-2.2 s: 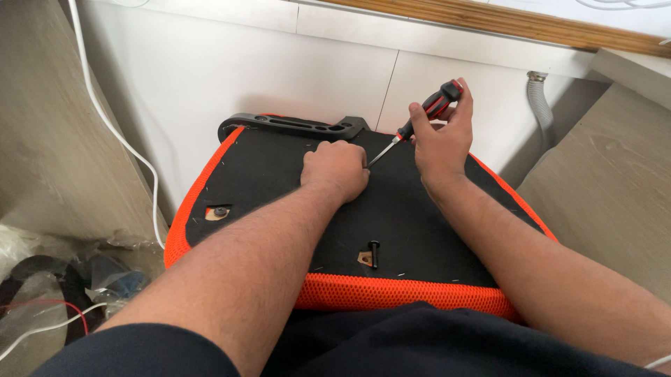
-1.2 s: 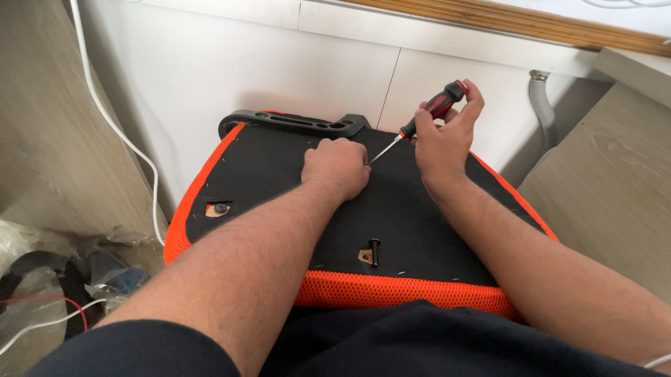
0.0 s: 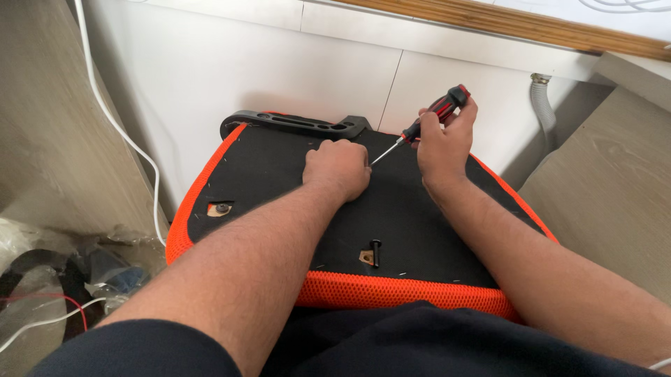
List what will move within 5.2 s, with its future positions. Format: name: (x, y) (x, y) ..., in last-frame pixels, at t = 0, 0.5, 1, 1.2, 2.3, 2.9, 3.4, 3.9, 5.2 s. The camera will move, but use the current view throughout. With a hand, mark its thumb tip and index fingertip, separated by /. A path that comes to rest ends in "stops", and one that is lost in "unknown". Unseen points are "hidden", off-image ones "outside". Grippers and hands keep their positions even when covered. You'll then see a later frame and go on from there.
right hand: (428, 113)/(455, 93) (418, 111)/(461, 94) (417, 109)/(459, 90) (419, 109)/(461, 95) (426, 110)/(461, 85) (425, 114)/(462, 92) (415, 116)/(477, 91) (428, 112)/(468, 87) (420, 110)/(476, 87)

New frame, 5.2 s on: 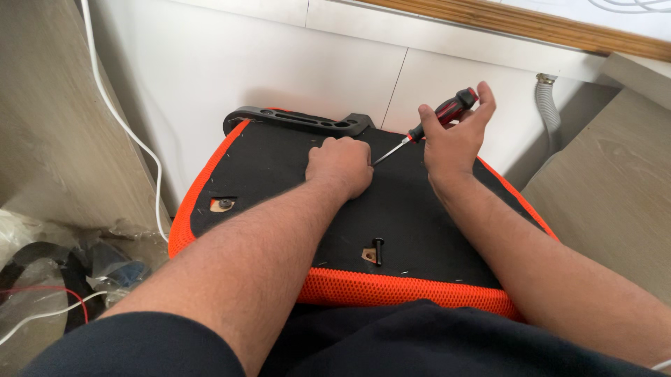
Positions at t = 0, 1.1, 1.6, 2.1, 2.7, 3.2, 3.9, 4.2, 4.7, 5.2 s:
right hand: (424, 108)/(480, 85) (435, 107)/(467, 92) (432, 109)/(472, 99) (438, 111)/(476, 92) (431, 114)/(470, 95) (423, 116)/(475, 83) (420, 115)/(474, 85) (422, 115)/(471, 85) (424, 116)/(474, 86) (428, 111)/(474, 84)

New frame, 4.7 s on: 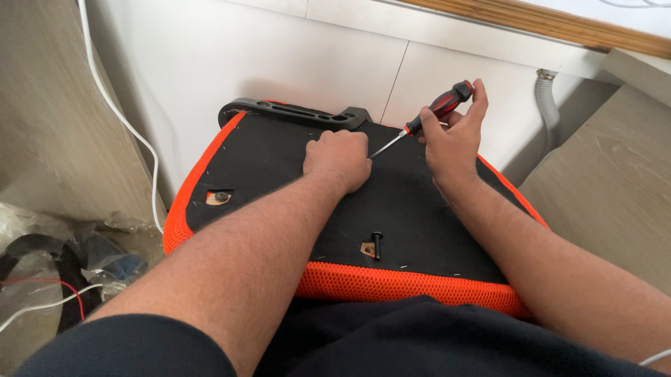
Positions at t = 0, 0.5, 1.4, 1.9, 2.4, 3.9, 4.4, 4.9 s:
right hand: (425, 112)/(477, 82) (429, 106)/(476, 80) (443, 113)/(476, 89) (430, 109)/(473, 84) (431, 104)/(475, 83) (442, 109)/(468, 87) (439, 112)/(476, 91) (430, 109)/(471, 85)

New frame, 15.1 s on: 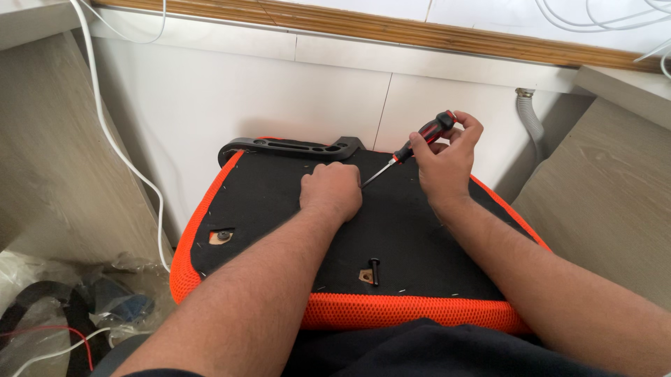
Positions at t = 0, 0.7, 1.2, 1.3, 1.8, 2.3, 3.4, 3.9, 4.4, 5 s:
right hand: (415, 136)/(454, 115) (418, 135)/(452, 110) (429, 139)/(454, 118) (424, 135)/(454, 114) (431, 139)/(456, 110) (415, 133)/(453, 107) (430, 139)/(452, 113) (425, 134)/(453, 111) (435, 139)/(451, 113) (423, 132)/(457, 118)

